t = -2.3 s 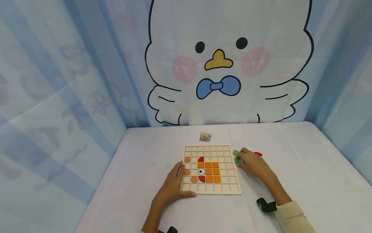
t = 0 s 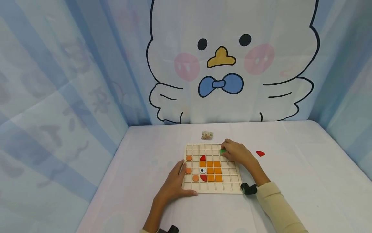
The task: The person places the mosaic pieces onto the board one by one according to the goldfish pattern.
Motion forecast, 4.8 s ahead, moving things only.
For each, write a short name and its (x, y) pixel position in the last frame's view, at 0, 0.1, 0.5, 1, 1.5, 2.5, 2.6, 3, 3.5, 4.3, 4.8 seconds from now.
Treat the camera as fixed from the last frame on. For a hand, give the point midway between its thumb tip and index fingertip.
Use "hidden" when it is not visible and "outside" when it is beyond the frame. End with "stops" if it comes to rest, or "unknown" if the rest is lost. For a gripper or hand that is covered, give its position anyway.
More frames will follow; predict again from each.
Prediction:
green square tile: hidden hidden hidden hidden hidden (239, 152) (240, 151) (236, 151) (226, 155) (223, 157) (223, 157)
right hand: (223, 152) (223, 152) (222, 151) (222, 152) (229, 148) (240, 151) (240, 151) (236, 151) (227, 156) (223, 157) (223, 158)

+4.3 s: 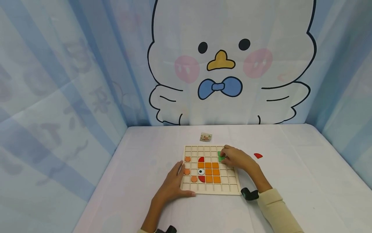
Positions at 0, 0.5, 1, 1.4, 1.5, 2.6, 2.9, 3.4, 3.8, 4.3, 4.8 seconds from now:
green square tile: hidden hidden hidden hidden hidden (248, 162) (247, 161) (239, 159) (232, 159) (229, 158) (229, 159)
right hand: (222, 159) (222, 159) (223, 159) (231, 160) (234, 161) (247, 163) (245, 162) (238, 160) (230, 160) (228, 159) (227, 160)

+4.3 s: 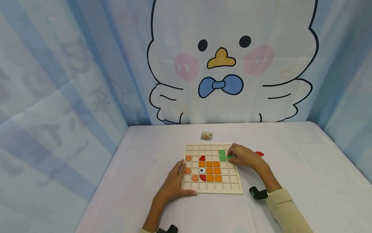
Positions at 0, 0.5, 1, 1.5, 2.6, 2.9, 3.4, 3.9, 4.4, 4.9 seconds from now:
red quarter-circle tile: (260, 153) (260, 153) (260, 153) hidden (257, 156) (256, 158) (255, 157) (254, 160) (244, 165) (233, 171)
right hand: (229, 158) (228, 159) (230, 157) (249, 153) (257, 158) (256, 159) (253, 160) (251, 161) (242, 166) (232, 172)

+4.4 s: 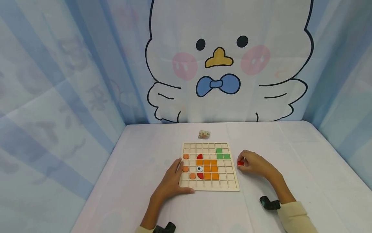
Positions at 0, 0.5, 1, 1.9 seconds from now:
red quarter-circle tile: (241, 163) (230, 169) (224, 173) (222, 174)
right hand: (239, 164) (228, 170) (222, 174) (220, 176)

